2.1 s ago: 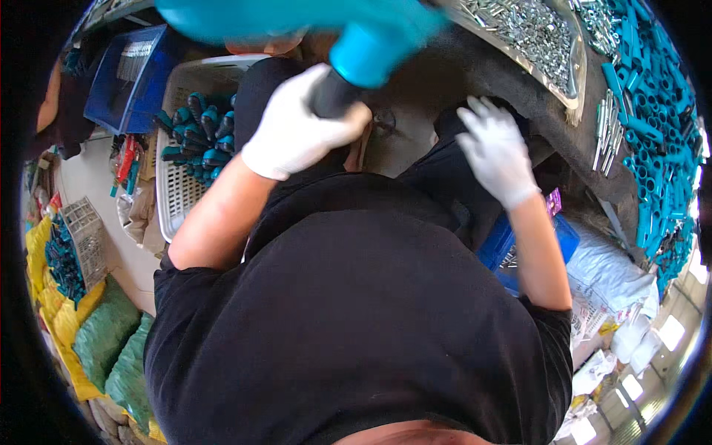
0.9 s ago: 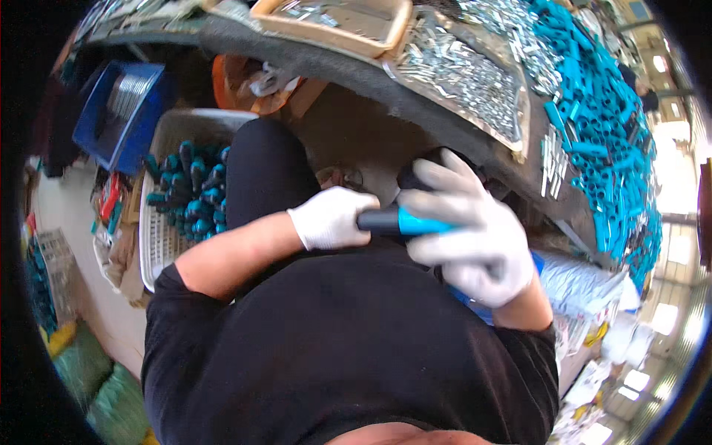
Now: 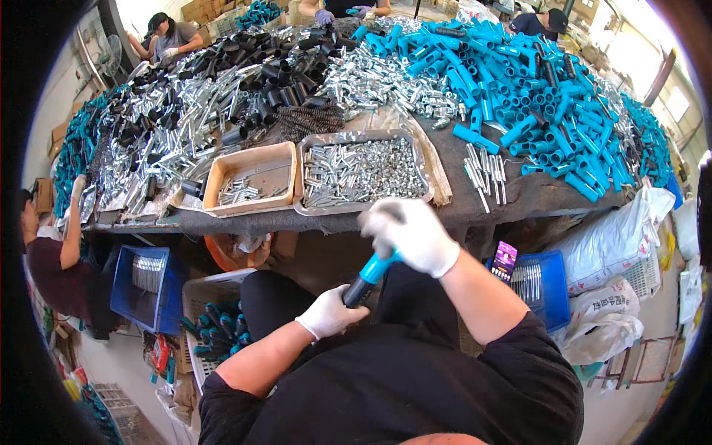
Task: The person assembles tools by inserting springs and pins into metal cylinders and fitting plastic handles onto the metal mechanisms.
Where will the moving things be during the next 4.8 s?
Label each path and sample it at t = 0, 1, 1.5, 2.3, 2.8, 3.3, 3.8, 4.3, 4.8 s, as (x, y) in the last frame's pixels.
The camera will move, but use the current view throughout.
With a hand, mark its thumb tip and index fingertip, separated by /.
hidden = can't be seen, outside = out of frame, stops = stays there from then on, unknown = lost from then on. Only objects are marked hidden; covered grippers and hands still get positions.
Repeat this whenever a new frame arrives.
teal and black handled tool: (369, 276) (321, 269) (349, 271) (328, 321) (334, 319) (333, 309) (334, 308) (331, 308) (342, 310)
short metal end fitting: hidden hidden (383, 243) hidden hidden (385, 290) (377, 293) (377, 293) (386, 290)
left hand: (364, 311)/(356, 305) (340, 275)/(332, 265) (366, 277)/(360, 262) (356, 332)/(338, 322) (358, 322)/(341, 327) (353, 317)/(344, 307) (354, 316)/(342, 306) (354, 315)/(342, 306) (360, 318)/(347, 308)
right hand: (369, 222)/(370, 235) (438, 95)/(430, 90) (393, 248)/(378, 239) (383, 324)/(378, 315) (380, 313)/(378, 307) (380, 298)/(377, 286) (379, 292)/(377, 284) (382, 292)/(378, 285) (386, 284)/(381, 281)

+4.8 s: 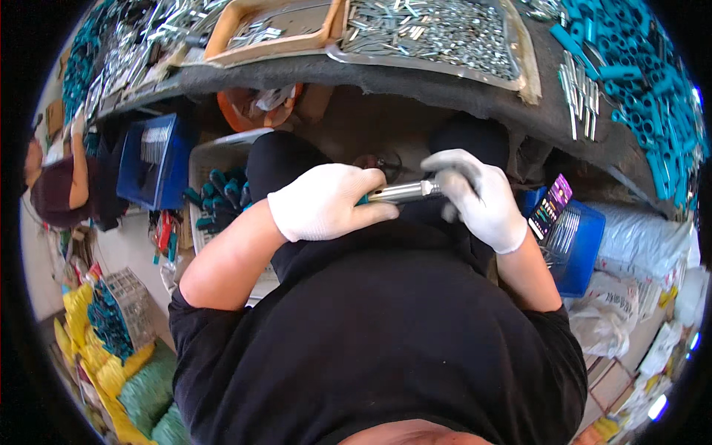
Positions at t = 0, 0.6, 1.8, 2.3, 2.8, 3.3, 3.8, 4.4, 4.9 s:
teal and black handled tool: (365, 198) (309, 181) (390, 153) (384, 145) (382, 141) (380, 134) (377, 123) (273, 207) (226, 168)
short metal end fitting: (431, 187) (438, 150) (346, 156) hidden hidden hidden hidden hidden hidden
left hand: (386, 214)/(372, 196) (387, 186)/(371, 162) (317, 117)/(331, 120) (360, 126)/(358, 117) (412, 165)/(416, 134) (410, 159)/(413, 124) (315, 152)/(325, 148) (254, 205)/(267, 220) (253, 187)/(250, 175)
right hand: (432, 179)/(427, 171) (429, 155)/(425, 142) (405, 163)/(412, 147) (399, 156)/(405, 144) (383, 161)/(378, 142) (384, 157)/(379, 140) (441, 136)/(422, 94) (280, 204)/(262, 183) (228, 162)/(230, 160)

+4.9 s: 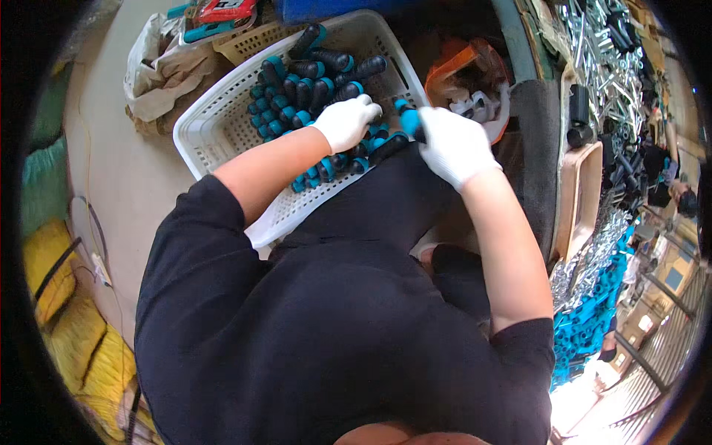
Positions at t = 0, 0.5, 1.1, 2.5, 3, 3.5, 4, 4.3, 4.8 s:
slotted metal cylinder: hidden hidden hidden hidden (657, 173) (561, 315) (530, 305) (533, 298) (522, 310)
hollow metal sleeve: hidden hidden hidden (590, 87) (637, 162) (556, 288) (543, 292) hidden hidden
left hand: (364, 126)/(376, 116) (369, 120)/(377, 104) (593, 246)/(600, 247) (594, 253)/(592, 247) (604, 232)/(622, 208) (553, 310)/(563, 298) (537, 310)/(538, 303) (566, 281)/(563, 283) (525, 323)/(527, 301)
right hand: (426, 130)/(424, 126) (437, 232)/(433, 216) (610, 242)/(609, 236) (595, 102)/(593, 86) (644, 177)/(644, 170) (550, 326)/(548, 308) (496, 329)/(490, 319) (479, 333)/(475, 325) (490, 332)/(480, 328)

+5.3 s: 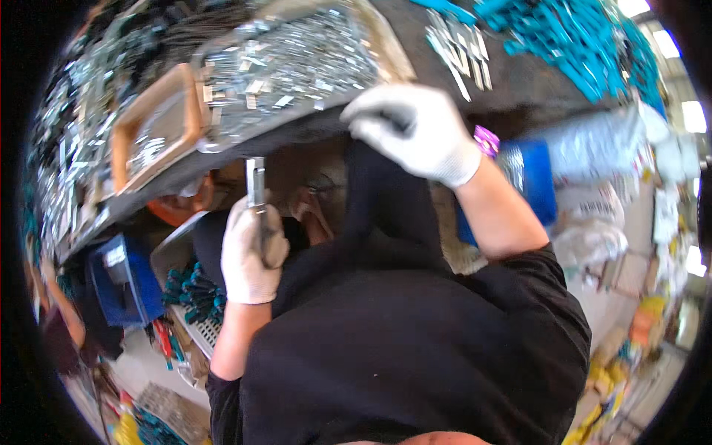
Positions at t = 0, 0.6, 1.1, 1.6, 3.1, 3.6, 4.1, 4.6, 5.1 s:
slotted metal cylinder: (257, 196) (332, 195) (363, 185) (362, 187) (297, 191) (297, 198) (345, 193) (370, 190) (369, 186)
metal rod with thick tip: hidden hidden hidden (534, 165) (337, 179) (335, 197) (384, 202) (398, 207) (399, 203)
left hand: (246, 205)/(263, 193) (324, 202)/(335, 199) (356, 190)/(361, 191) (357, 196)/(365, 200) (323, 214)/(323, 220) (323, 222)/(315, 241) (363, 224)/(367, 219) (385, 223)/(390, 216) (383, 220)/(392, 210)
right hand: (360, 131)/(354, 118) (513, 173)/(514, 171) (503, 175)/(506, 169) (537, 161)/(535, 152) (345, 181)/(338, 150) (345, 198)/(330, 176) (398, 202)/(385, 184) (509, 150)/(505, 146) (513, 178)/(510, 178)

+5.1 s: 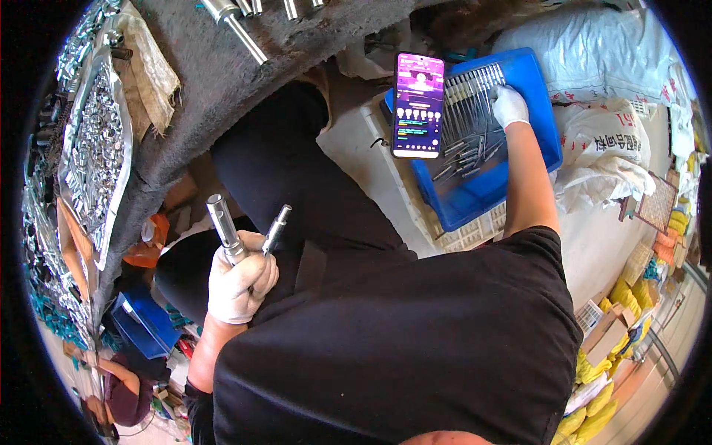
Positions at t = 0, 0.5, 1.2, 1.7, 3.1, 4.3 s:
slotted metal cylinder: (226, 229) (225, 226) (206, 246) (205, 264) (194, 247) (187, 250)
metal rod with thick tip: (276, 229) (274, 223) (222, 243) (189, 245) (211, 251) (206, 250)
left hand: (259, 261)/(265, 246) (259, 258)/(266, 242) (226, 275)/(228, 255) (217, 282)/(203, 263) (219, 279)/(224, 256) (211, 275)/(219, 258)
right hand: (497, 96)/(493, 96) (506, 87)/(512, 82) (231, 270)/(222, 256) (218, 268)/(207, 273) (231, 268)/(210, 254) (231, 237)/(231, 194)

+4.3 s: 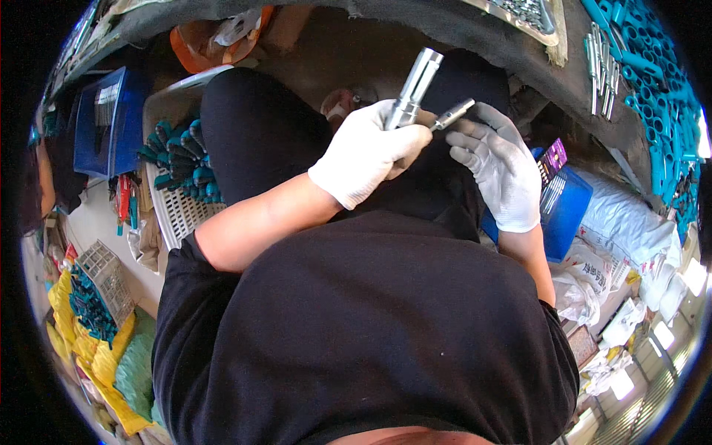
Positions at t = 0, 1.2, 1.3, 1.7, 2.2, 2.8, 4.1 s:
tiny metal pin: hidden hidden hidden hidden (541, 99) (470, 124) (448, 129)
right hand: (495, 136)/(475, 106) (601, 77)/(599, 59) (589, 75)/(589, 61) (577, 69)/(573, 60) (555, 104)/(547, 90) (474, 136)/(478, 121) (457, 137)/(460, 130)

